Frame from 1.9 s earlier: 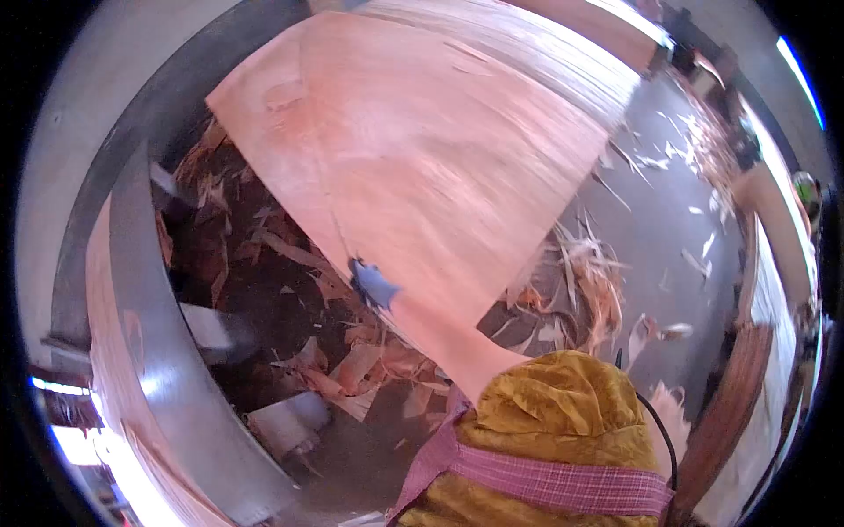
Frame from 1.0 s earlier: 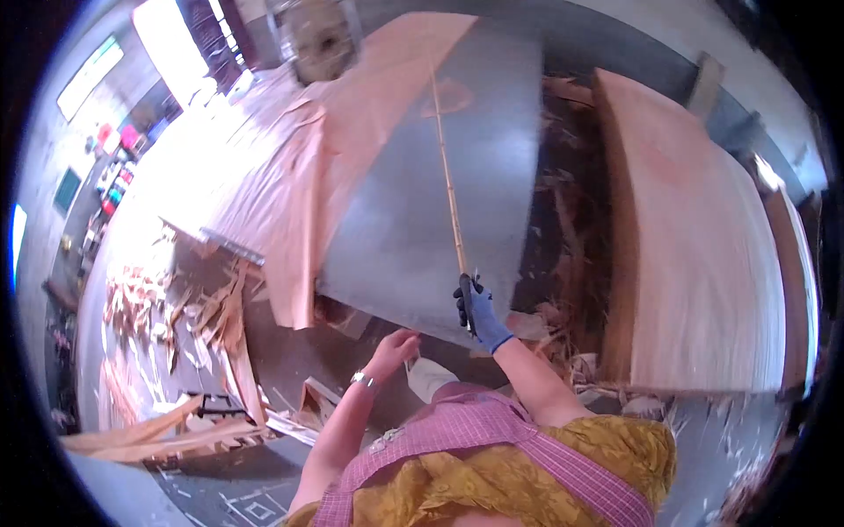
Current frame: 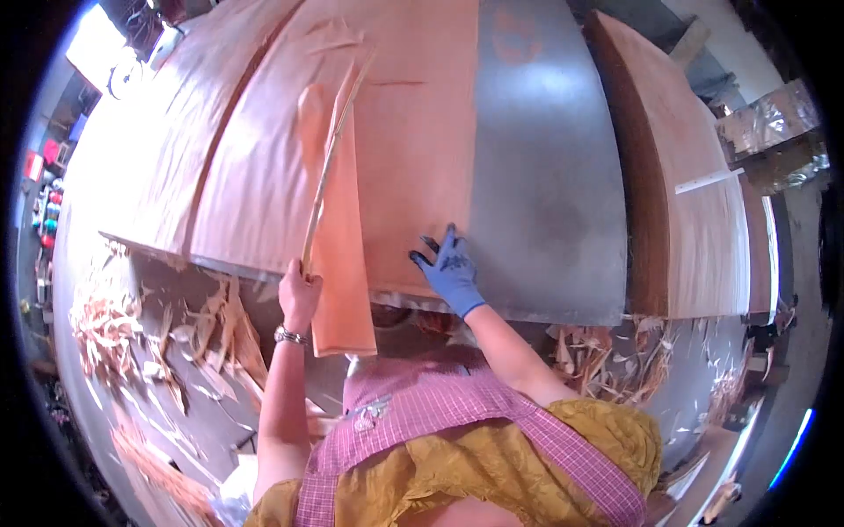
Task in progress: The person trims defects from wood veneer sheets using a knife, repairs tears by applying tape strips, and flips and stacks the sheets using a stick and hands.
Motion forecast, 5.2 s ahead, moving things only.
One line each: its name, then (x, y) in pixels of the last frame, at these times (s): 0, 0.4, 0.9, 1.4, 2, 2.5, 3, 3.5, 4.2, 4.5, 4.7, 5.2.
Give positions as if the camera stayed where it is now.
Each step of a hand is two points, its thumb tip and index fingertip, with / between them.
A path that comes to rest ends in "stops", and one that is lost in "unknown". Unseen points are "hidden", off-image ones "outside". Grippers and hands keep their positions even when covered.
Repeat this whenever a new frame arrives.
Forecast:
long bamboo stick: (330, 152) (284, 154) hidden hidden hidden hidden hidden hidden hidden hidden hidden (480, 156)
utility knife: (433, 246) (416, 235) (245, 162) (202, 183) (274, 225) (483, 234) (581, 358) (621, 266) (616, 279) (647, 290) (656, 284) (672, 258)
large veneer sheet with knot hole: (389, 152) (355, 123) (312, 91) (265, 88) (228, 103) (236, 101) (485, 155) (514, 101) (570, 112) (620, 121) (661, 137) (677, 145)
long torn veneer scrap: (340, 231) (340, 231) (340, 231) (340, 231) (340, 231) (486, 289) (523, 378) (574, 297) (580, 304) stops
left hand: (313, 277)/(302, 269) (273, 226)/(266, 229) (274, 281)/(267, 256) (261, 252)/(270, 250) (234, 240)/(241, 247) (166, 289)/(200, 273) (248, 329)/(256, 321) (337, 223)/(346, 228) (541, 236)/(523, 216) (600, 234)/(590, 233) (664, 247)/(661, 241) (668, 267)/(664, 265)
right hand: (417, 255)/(455, 227) (405, 243)/(431, 224) (229, 178)/(243, 149) (193, 193)/(205, 167) (253, 223)/(263, 231) (449, 226)/(452, 211) (567, 354)/(572, 342) (611, 262)/(619, 255) (614, 281)/(611, 276) (645, 289)/(641, 287) (655, 281)/(651, 281) (672, 256)/(667, 257)

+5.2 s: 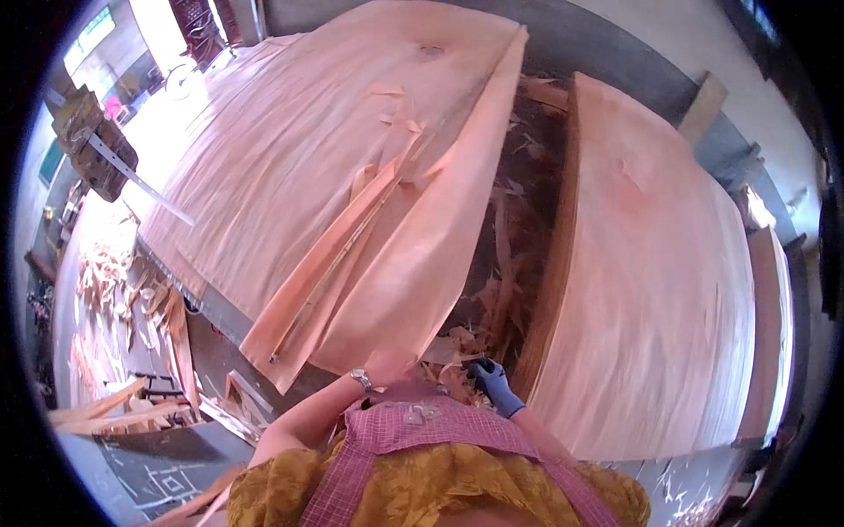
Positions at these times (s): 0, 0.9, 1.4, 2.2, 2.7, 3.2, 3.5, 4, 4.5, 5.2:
long bamboo stick: (363, 227) (363, 227) (466, 96) (448, 59) (451, 55) (452, 56) (423, 51) (423, 37) stops
utility knife: (476, 368) (451, 146) (467, 94) (457, 41) (463, 38) (459, 38) (439, 32) (434, 22) (413, 26) (415, 25)
large veneer sheet with knot hole: (350, 184) (411, 145) stops
long torn veneer scrap: (323, 270) (347, 226) (344, 150) (315, 31) (386, 72) (383, 82) (368, 49) (392, 59) (384, 69) (384, 78)
left hand: (407, 370)/(407, 364) (336, 221)/(330, 224) (322, 117)/(317, 121) (347, 2)/outside (413, 46)/(397, 40) (398, 50)/(396, 52) (386, 14)/(386, 14) (422, 39)/(419, 37) (415, 37)/(414, 36) (418, 48)/(417, 47)
right hand: (472, 365)/(468, 364) (458, 148)/(449, 134) (463, 99)/(457, 96) (456, 43)/(449, 42) (461, 39)/(456, 38) (459, 38)/(452, 37) (440, 31)/(433, 30) (434, 24)/(427, 18) (416, 26)/(412, 26) (416, 25)/(414, 25)

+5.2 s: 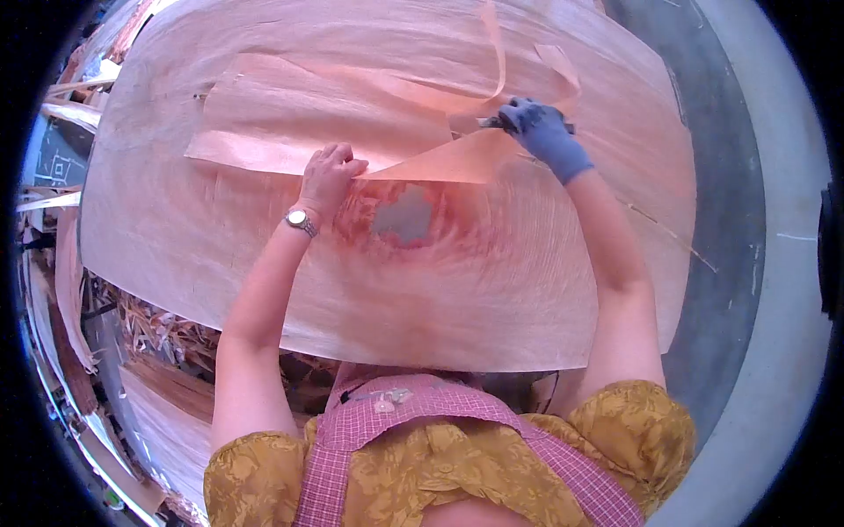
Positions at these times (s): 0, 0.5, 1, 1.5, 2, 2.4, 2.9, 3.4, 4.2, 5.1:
utility knife: (509, 124) (523, 286) (503, 279) (342, 192) (348, 233) (379, 261) (490, 267) (348, 161) (475, 224) (561, 233)
long torn veneer scrap: (356, 125) (364, 166) (339, 160) stops
left hand: (353, 173)/(361, 167) (361, 232)/(374, 206) (358, 242)/(372, 215) (315, 194)/(312, 168) (328, 193)/(313, 168) (345, 193)/(325, 167) (360, 201)/(347, 175) (361, 203)/(352, 182) (362, 204)/(366, 178) (367, 201)/(371, 180)
right hand: (512, 126)/(509, 120) (525, 288)/(516, 266) (495, 288)/(500, 266) (339, 202)/(350, 194) (352, 248)/(361, 237) (391, 272)/(390, 255) (495, 272)/(489, 264) (358, 161)/(349, 159) (480, 241)/(486, 226) (545, 233)/(551, 228)

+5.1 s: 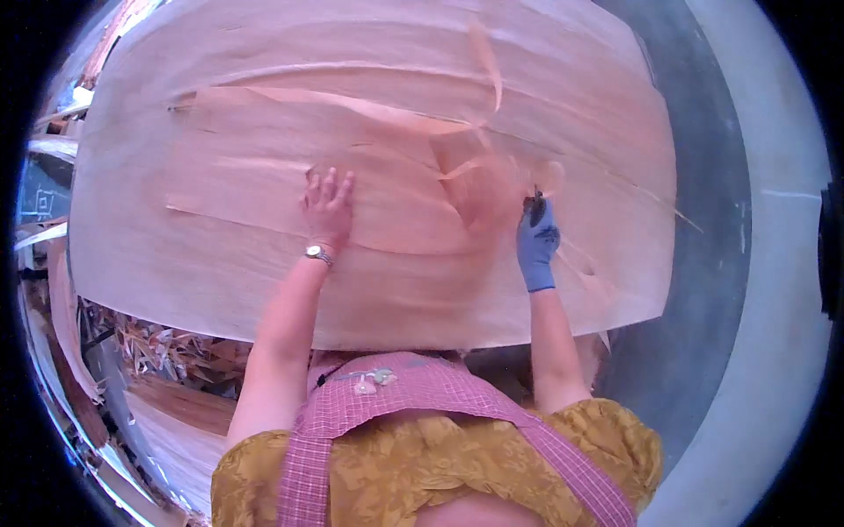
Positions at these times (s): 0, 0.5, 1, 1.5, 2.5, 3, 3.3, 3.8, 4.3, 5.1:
utility knife: (535, 206) (410, 181) (409, 178) (318, 65) (166, 287) (147, 306) (55, 277) hidden hidden (121, 313)
long torn veneer scrap: (303, 158) (283, 161) (231, 68) (216, 64) (219, 6) stops
thin veneer offcut: (534, 204) (445, 177) (442, 175) (326, 48) hidden hidden hidden hidden hidden hidden
left hand: (347, 193)/(349, 174) (265, 93)/(273, 81) (146, 51)/(150, 41) (134, 48)/(139, 39) (86, 214)/(89, 220) unknown
right hand: (520, 207)/(526, 202) (412, 187)/(421, 177) (411, 184)/(421, 176) (320, 69)/(329, 67) (164, 294)/(164, 279) (145, 310)/(147, 305) (52, 278)/(56, 275) unknown

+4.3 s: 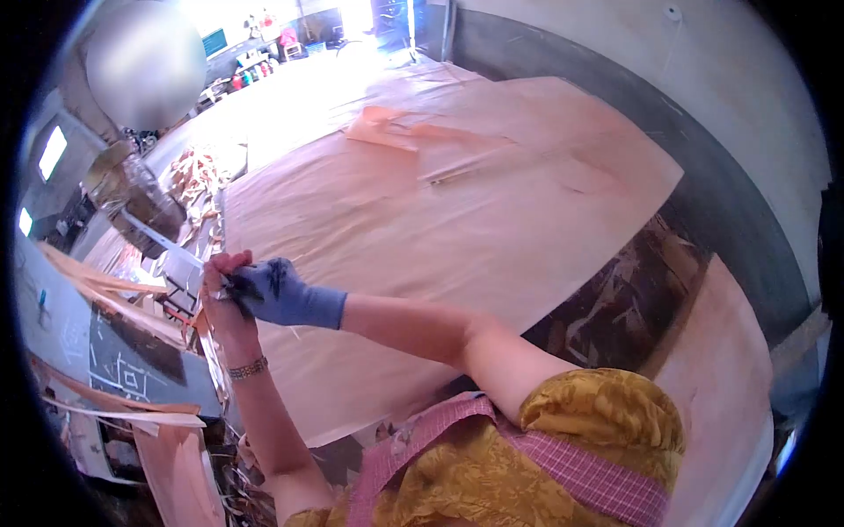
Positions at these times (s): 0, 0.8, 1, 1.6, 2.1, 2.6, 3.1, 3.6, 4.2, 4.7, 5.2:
utility knife: (240, 285) (574, 211) (589, 205) (586, 197) (586, 195) (594, 158) (594, 160) (594, 165) (628, 183) (626, 181) (611, 192)
white tape strip: (204, 270) (579, 209) (609, 230) (577, 187) (579, 184) (597, 154) (591, 159) (593, 164) (624, 178) (634, 183) (610, 188)
left hand: (204, 265)/(225, 245) (565, 209)/(563, 214) (580, 195)/(576, 205) (555, 177)/(549, 180) (561, 191)/(561, 180) (565, 188)/(563, 178) (579, 171)/(579, 159) (579, 170)/(576, 161) (606, 186)/(605, 177) (601, 182)/(599, 180) (608, 203)/(604, 187)
right hand: (238, 296)/(232, 283) (570, 214)/(562, 203) (583, 206)/(579, 199) (580, 195)/(576, 200) (582, 192)/(579, 199) (594, 162)/(594, 165) (589, 162)/(587, 166) (591, 167)/(589, 172) (624, 185)/(622, 189) (623, 183)/(623, 188) (608, 195)/(609, 200)

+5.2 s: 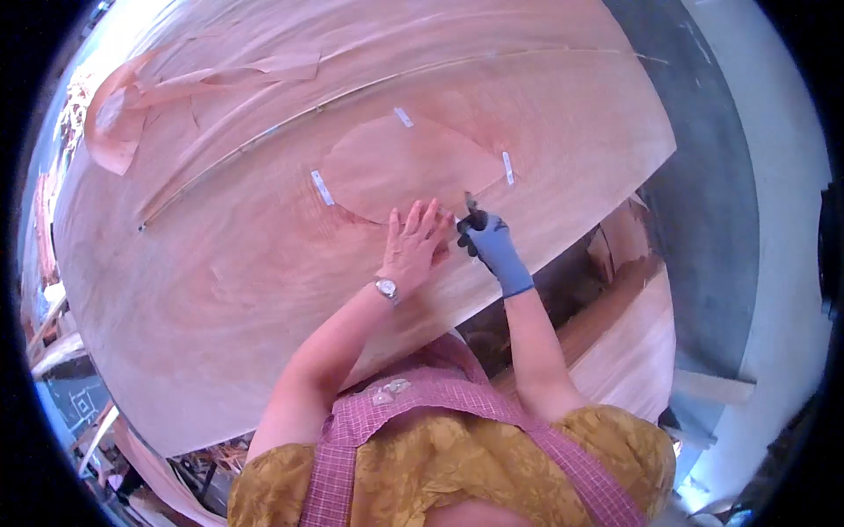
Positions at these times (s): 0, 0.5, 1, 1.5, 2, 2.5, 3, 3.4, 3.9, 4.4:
long bamboo stick: (369, 84) (369, 84) (369, 84) (369, 84) (369, 84) (369, 84) (369, 84) (369, 84) (391, 116) (344, 169)
utility knife: (473, 211) (283, 377) (247, 422) (189, 415) (161, 436) (175, 457) (116, 394) (112, 297) (153, 229) (137, 274)
white tape strip: (455, 227) (258, 386) (63, 330) stops
left hand: (443, 252)/(447, 212) (362, 249)/(365, 218) (168, 392)/(147, 384) (135, 389)/(118, 376) (118, 396)/(105, 381) (141, 439)/(132, 424) (76, 300)/(70, 282) (72, 289)/(67, 273) stops
right hand: (458, 222)/(461, 227) (257, 392)/(272, 374) (244, 430)/(244, 422) (187, 415)/(189, 410) (156, 430)/(147, 420) (178, 462)/(173, 455) (114, 394)/(117, 392) (107, 294)/(115, 294) (147, 227)/(159, 236) (132, 261)/(137, 261)

